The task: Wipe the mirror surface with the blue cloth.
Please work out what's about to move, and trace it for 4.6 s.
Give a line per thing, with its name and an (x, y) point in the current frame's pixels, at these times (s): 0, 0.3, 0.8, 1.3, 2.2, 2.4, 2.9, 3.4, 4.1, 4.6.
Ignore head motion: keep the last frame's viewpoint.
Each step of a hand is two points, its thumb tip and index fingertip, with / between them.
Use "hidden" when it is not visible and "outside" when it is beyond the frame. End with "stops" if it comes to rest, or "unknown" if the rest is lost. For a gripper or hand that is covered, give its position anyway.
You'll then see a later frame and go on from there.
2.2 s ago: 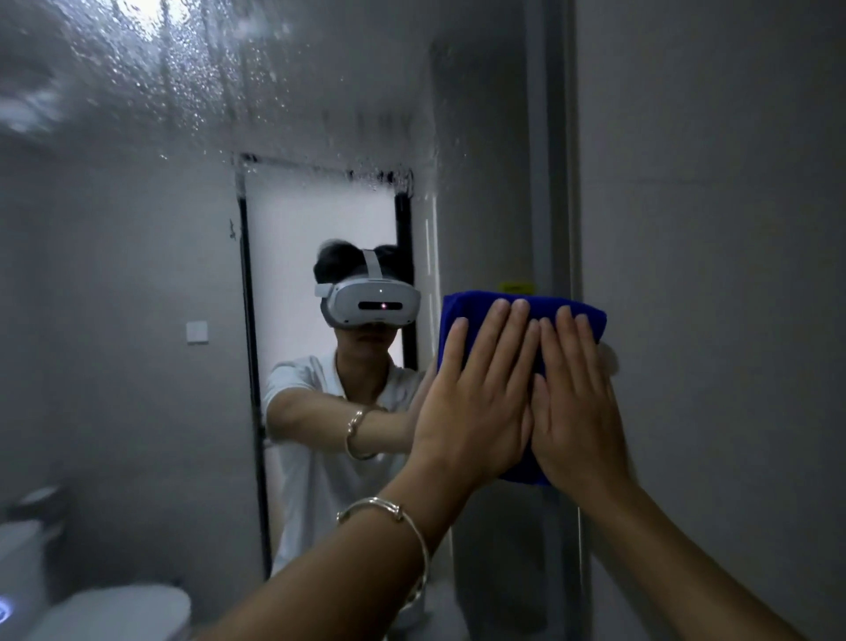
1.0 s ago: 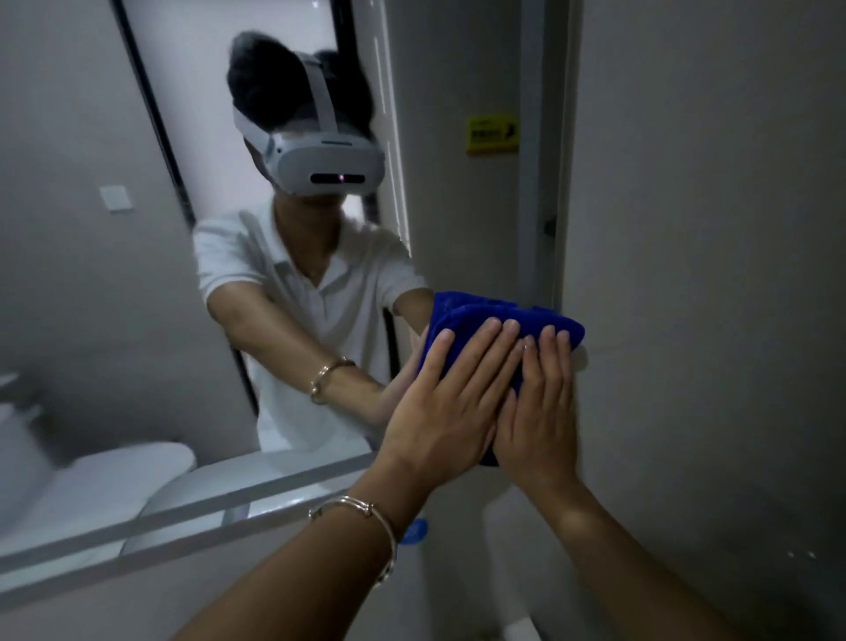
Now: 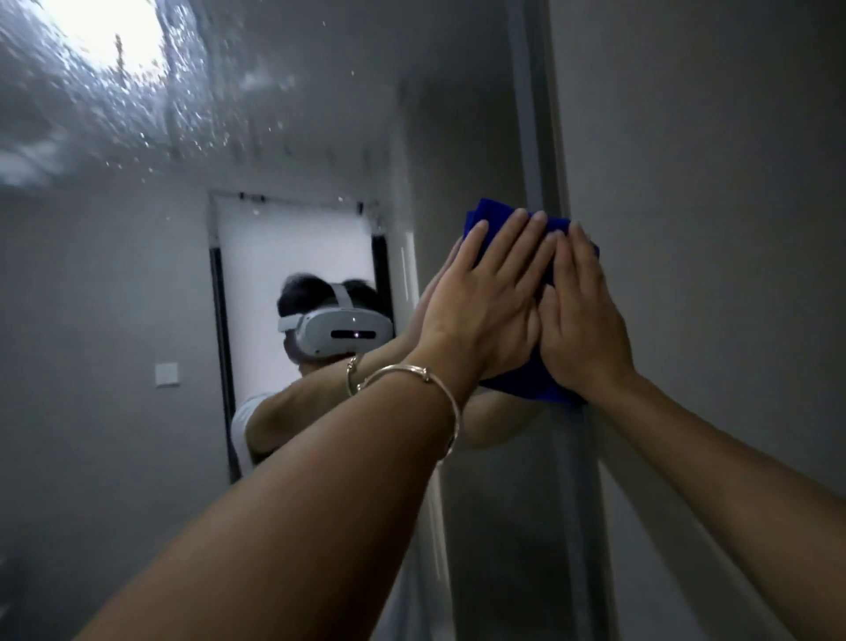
blue cloth: (529, 301) (517, 266) (248, 254) outside outside outside outside outside outside outside
left hand: (549, 294)/(553, 224) (526, 249)/(530, 181) (227, 239)/(228, 158) outside outside outside outside outside outside outside
right hand: (545, 281)/(563, 226) (521, 240)/(540, 182) (239, 222)/(260, 153) outside outside outside outside outside outside outside

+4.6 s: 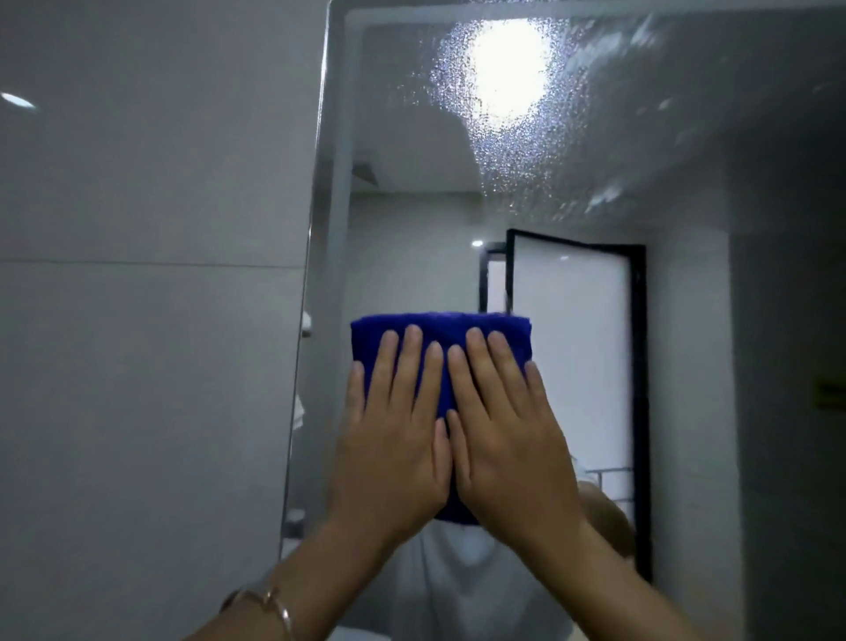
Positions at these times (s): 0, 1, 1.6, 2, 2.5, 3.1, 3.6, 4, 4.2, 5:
blue cloth: (443, 414) (570, 321) (637, 223) (635, 226) (818, 188) outside outside outside outside outside
left hand: (439, 416)/(427, 346) (572, 322)/(557, 253) (652, 212)/(639, 139) (647, 215)/(637, 140) outside/(836, 94) outside outside outside outside outside
right hand: (456, 410)/(460, 345) (590, 315)/(592, 259) (661, 209)/(656, 153) (660, 213)/(652, 159) outside outside outside outside outside outside

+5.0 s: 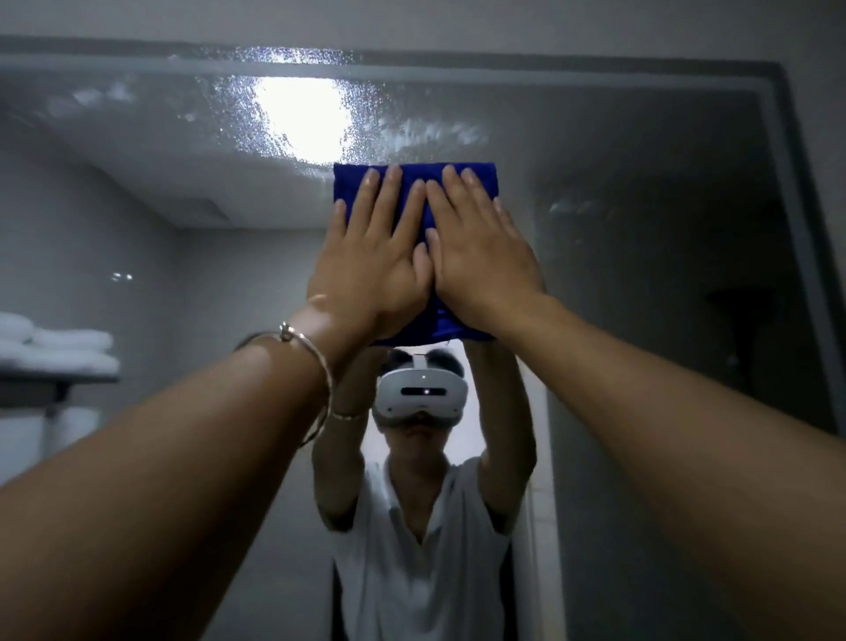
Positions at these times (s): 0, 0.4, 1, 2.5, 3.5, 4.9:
blue cloth: (416, 251) (412, 264) (501, 253) (752, 266) outside outside
left hand: (425, 239)/(413, 177) (416, 268)/(406, 201) (523, 241)/(502, 180) (794, 260)/(772, 199) outside outside
right hand: (433, 221)/(435, 167) (418, 237)/(422, 179) (524, 227)/(522, 176) (782, 244)/(778, 198) outside outside

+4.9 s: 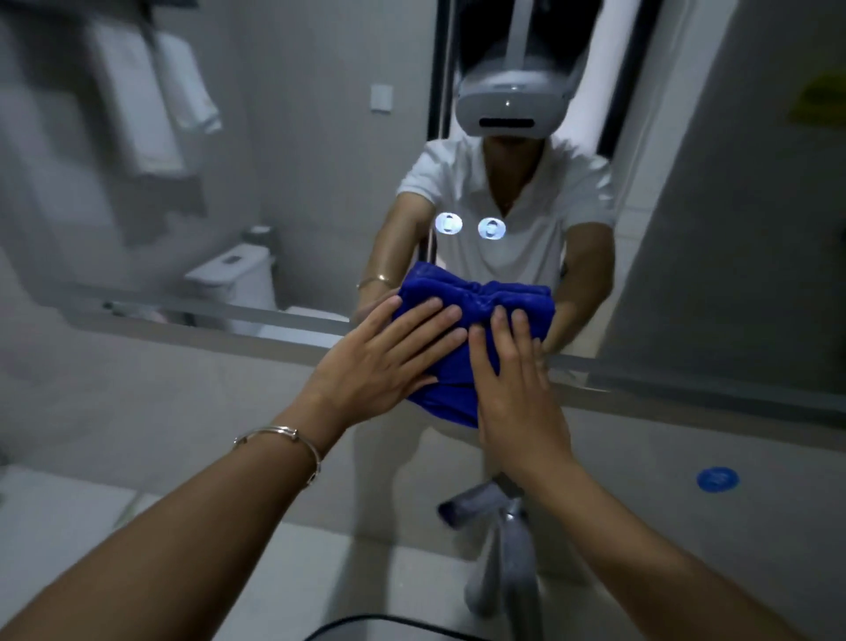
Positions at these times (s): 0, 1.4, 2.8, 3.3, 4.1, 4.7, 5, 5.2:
blue cloth: (471, 340) outside outside outside outside outside outside hidden
left hand: (435, 369)/(458, 321) outside unknown
right hand: (477, 389)/(483, 316) outside unknown

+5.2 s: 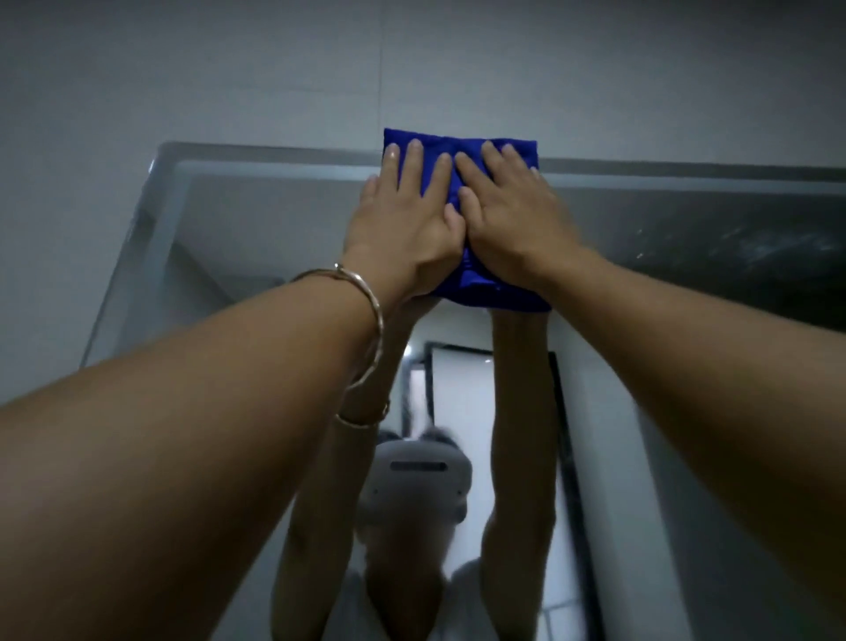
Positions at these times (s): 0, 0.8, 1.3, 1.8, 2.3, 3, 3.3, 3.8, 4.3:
blue cloth: (464, 219) (241, 238) (402, 240) (443, 350) (458, 399) (516, 215) (621, 241) (552, 269) (693, 216)
left hand: (450, 198)/(439, 144) (203, 229)/(201, 169) (389, 228)/(375, 167) (423, 354)/(406, 279) (409, 410)/(395, 340) (479, 251)/(452, 194) (582, 297)/(547, 240) (620, 280)/(569, 214) (668, 278)/(618, 215)
right hand: (463, 185)/(463, 146) (220, 213)/(230, 162) (399, 217)/(404, 169) (437, 335)/(440, 265) (423, 382)/(437, 309) (465, 187)/(486, 142) (579, 215)/(597, 170) (511, 280)/(509, 201) (676, 191)/(675, 153)

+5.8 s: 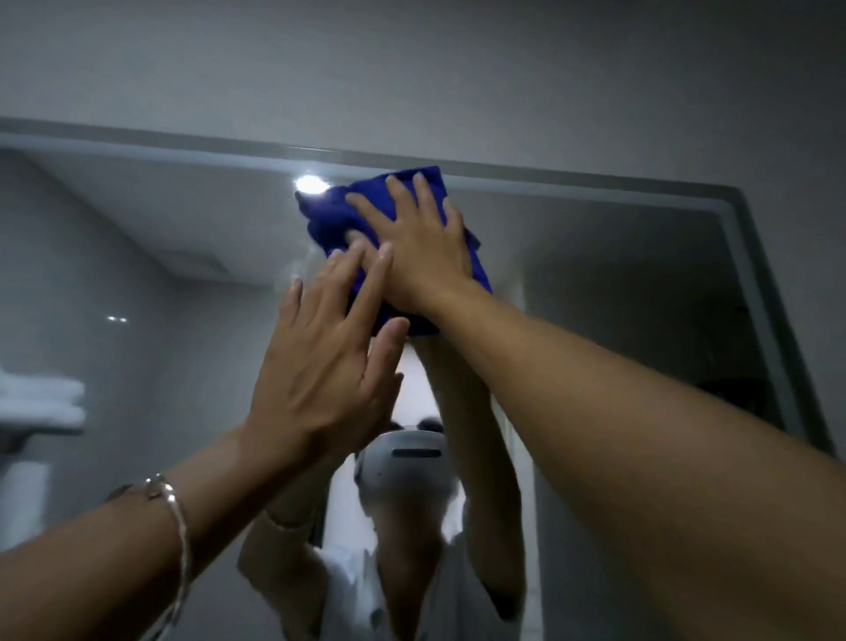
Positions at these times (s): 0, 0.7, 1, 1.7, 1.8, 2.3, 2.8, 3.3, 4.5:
blue cloth: (394, 248) (566, 309) (575, 216) (659, 275) (559, 274) (6, 474) (90, 486) (298, 515) (405, 602)
left hand: (397, 314)/(378, 241) (587, 283)/(551, 218) (566, 311)/(531, 248) (520, 317)/(491, 252) (437, 324)/(416, 259) outside outside/(68, 458) (244, 618)/(254, 471) (394, 630)/(397, 521)
right hand: (351, 232)/(354, 185) (510, 303)/(530, 230) (555, 186)/(558, 154) (620, 238)/(641, 202) (517, 241)/(533, 200) outside (67, 520)/(87, 430) (258, 528)/(287, 426) (422, 621)/(436, 530)

